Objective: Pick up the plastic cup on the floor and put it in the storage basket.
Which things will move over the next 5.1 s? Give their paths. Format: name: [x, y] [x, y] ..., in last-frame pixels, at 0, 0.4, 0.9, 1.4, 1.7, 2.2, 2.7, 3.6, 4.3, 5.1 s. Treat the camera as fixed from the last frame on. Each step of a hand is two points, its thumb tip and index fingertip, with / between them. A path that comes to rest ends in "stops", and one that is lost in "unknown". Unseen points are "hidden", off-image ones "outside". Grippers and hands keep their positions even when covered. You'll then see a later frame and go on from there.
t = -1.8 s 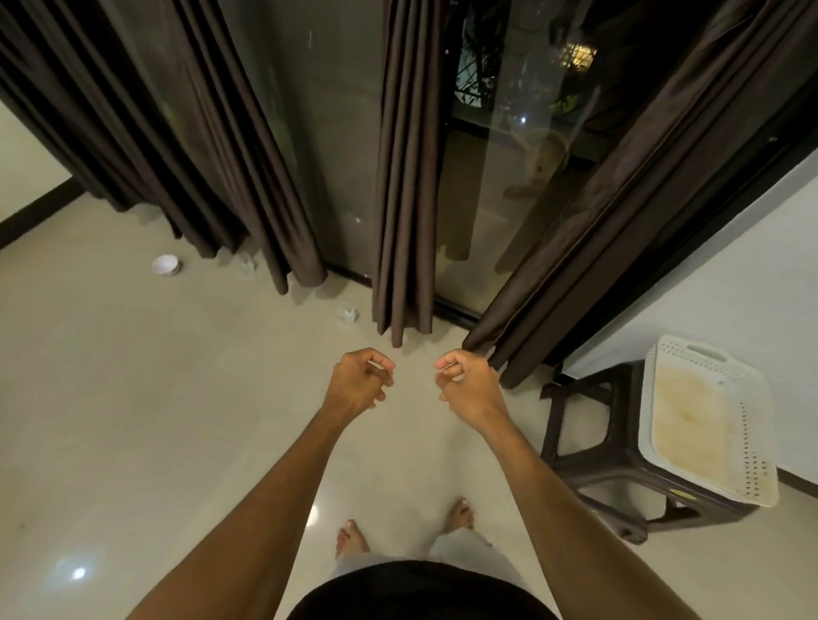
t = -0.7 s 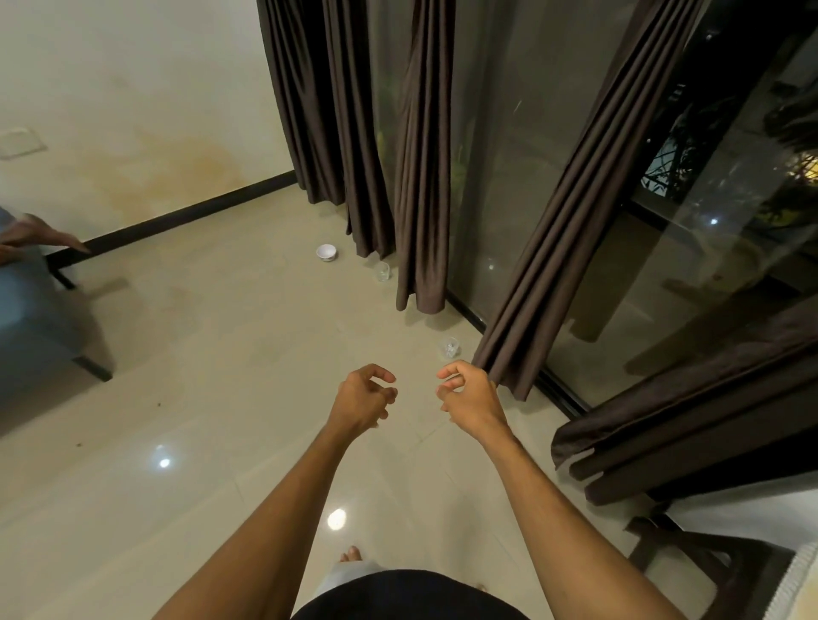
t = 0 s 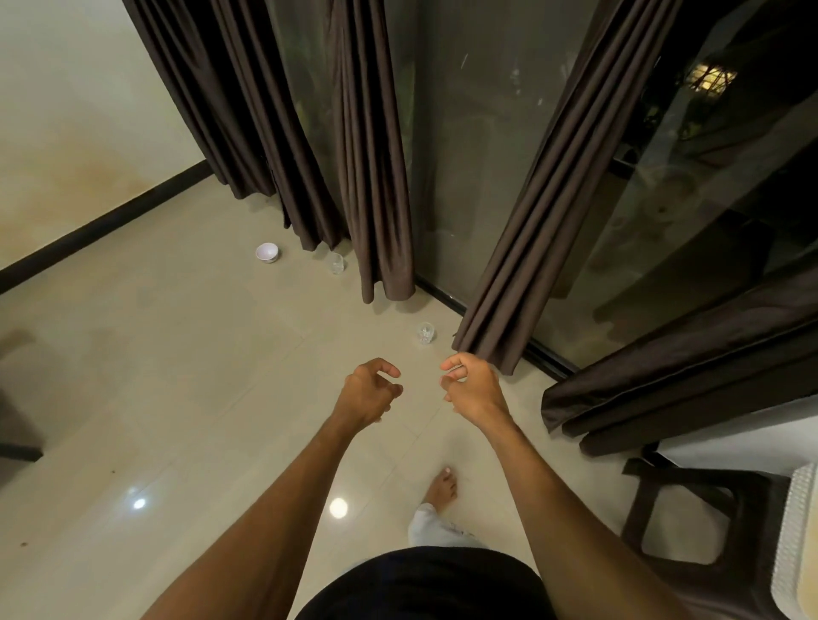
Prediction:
clear patterned plastic cup: [427, 334] [427, 334] [427, 334] [427, 334] [427, 334] [427, 334] [427, 334] [429, 295] [443, 230] [463, 270]
left hand: [395, 387]/[395, 379] [410, 328]/[413, 317] [385, 287]/[389, 276] [390, 305]/[391, 289] [395, 336]/[397, 318] [407, 352]/[406, 332] [420, 343]/[418, 324] [423, 305]/[430, 288] [437, 251]/[442, 227] [437, 292]/[470, 267]
right hand: [445, 378]/[440, 371] [448, 324]/[444, 316] [425, 301]/[423, 293] [420, 316]/[424, 311] [418, 342]/[425, 334] [424, 359]/[432, 349] [427, 345]/[437, 333] [424, 307]/[435, 293] [432, 245]/[447, 225] [438, 290]/[465, 277]

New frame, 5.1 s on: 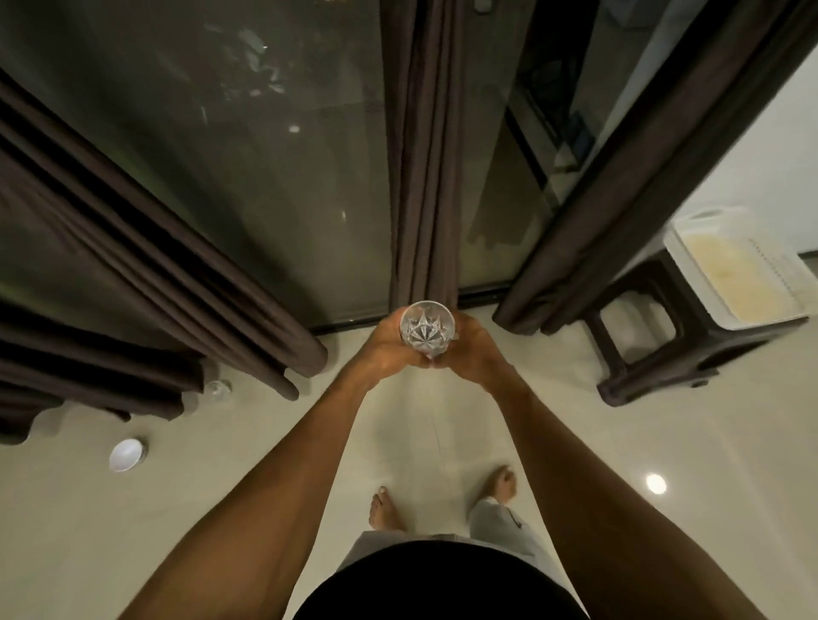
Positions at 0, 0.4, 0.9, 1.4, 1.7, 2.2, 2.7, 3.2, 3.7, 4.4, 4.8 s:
clear patterned plastic cup: [427, 329] [574, 365] [779, 399] outside outside outside outside outside outside [742, 248] [713, 236]
left hand: [433, 372]/[432, 321] [585, 414]/[579, 354] [778, 441]/[769, 383] outside outside outside outside outside outside [755, 259]/[728, 241] [723, 251]/[699, 234]
right hand: [428, 367]/[433, 332] [563, 397]/[573, 359] [760, 431]/[767, 387] outside outside outside outside outside outside [754, 257]/[739, 242] [731, 246]/[718, 237]

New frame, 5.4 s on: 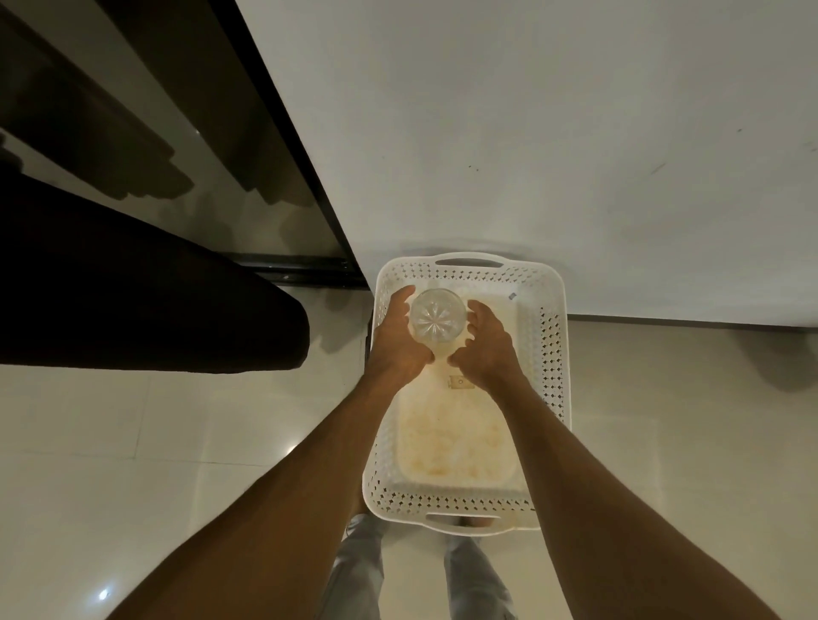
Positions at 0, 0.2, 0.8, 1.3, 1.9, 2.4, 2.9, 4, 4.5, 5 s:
left hand: [436, 355]/[412, 291] [421, 380]/[397, 310] [272, 539]/[254, 425] outside outside outside outside outside outside outside
right hand: [451, 360]/[471, 307] [448, 398]/[480, 339] [305, 537]/[312, 419] outside outside outside outside outside outside outside

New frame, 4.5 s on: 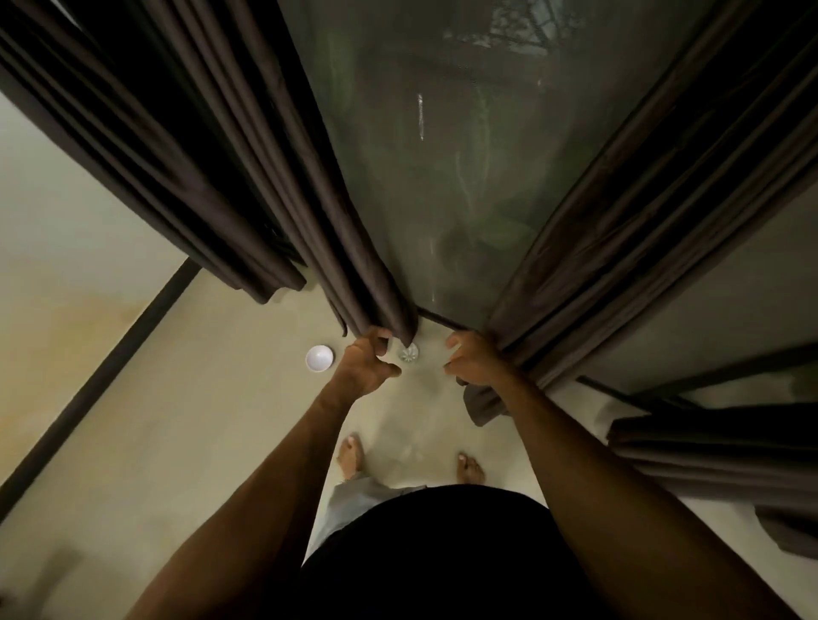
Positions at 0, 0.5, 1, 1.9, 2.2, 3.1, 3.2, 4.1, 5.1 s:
clear patterned plastic cup: [409, 353] [409, 353] [409, 353] [409, 353] [409, 352] [396, 339] [390, 335] [386, 346] [576, 606]
left hand: [398, 372]/[389, 340] [358, 381]/[361, 347] [386, 404]/[384, 376] [400, 375]/[395, 356] [407, 367]/[401, 345] [395, 366]/[397, 327] [389, 369]/[391, 326] [380, 394]/[393, 351] outside/[597, 596]
right hand: [444, 367]/[446, 346] [403, 383]/[414, 359] [410, 398]/[418, 374] [415, 375]/[426, 356] [411, 363]/[422, 342] [386, 365]/[402, 334] [381, 365]/[398, 329] [386, 387]/[390, 344] outside/[599, 597]

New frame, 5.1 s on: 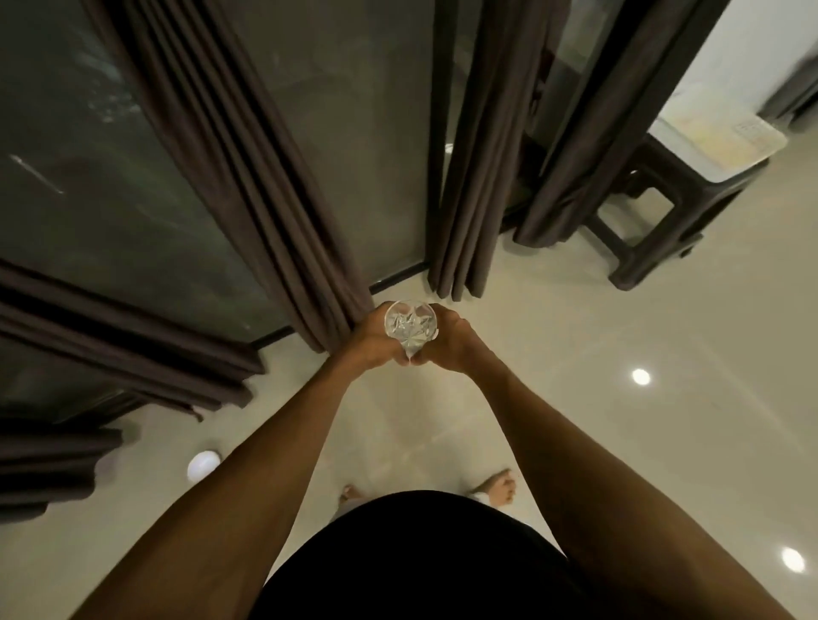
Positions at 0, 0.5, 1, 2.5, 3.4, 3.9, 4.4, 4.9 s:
clear patterned plastic cup: [410, 326] [617, 308] [718, 263] outside outside outside [793, 68] [726, 99]
left hand: [423, 358]/[419, 314] [603, 344]/[607, 299] [707, 289]/[706, 255] outside outside outside/[800, 54] [797, 85]/[764, 78] [731, 113]/[705, 107]
right hand: [417, 356]/[424, 316] [604, 341]/[608, 306] [700, 291]/[712, 265] outside outside/[806, 67] outside/[812, 59] [793, 84]/[776, 74] [727, 108]/[715, 101]

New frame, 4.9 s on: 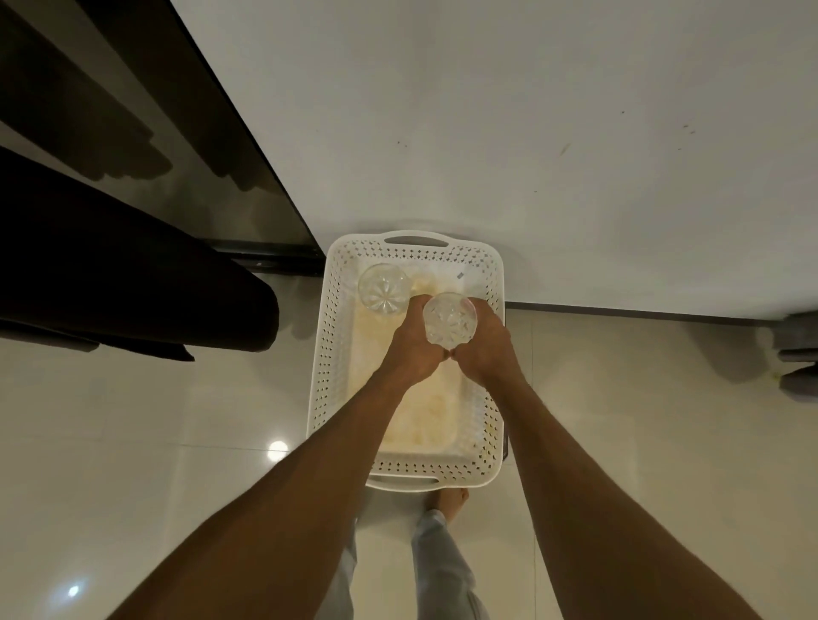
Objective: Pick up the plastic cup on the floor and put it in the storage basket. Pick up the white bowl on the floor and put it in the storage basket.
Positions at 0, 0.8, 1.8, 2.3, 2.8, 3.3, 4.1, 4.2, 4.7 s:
clear patterned plastic cup: [450, 320] [450, 297] [456, 305] [456, 305] [456, 305] [456, 305] hidden hidden hidden
left hand: [453, 351]/[435, 304] [451, 323]/[435, 279] [311, 449]/[291, 341] [260, 461]/[242, 340] [199, 481]/[147, 369] outside outside outside outside
right hand: [450, 338]/[462, 304] [449, 313]/[460, 283] [344, 470]/[366, 389] [256, 467]/[295, 375] [217, 512]/[229, 405] outside outside outside outside

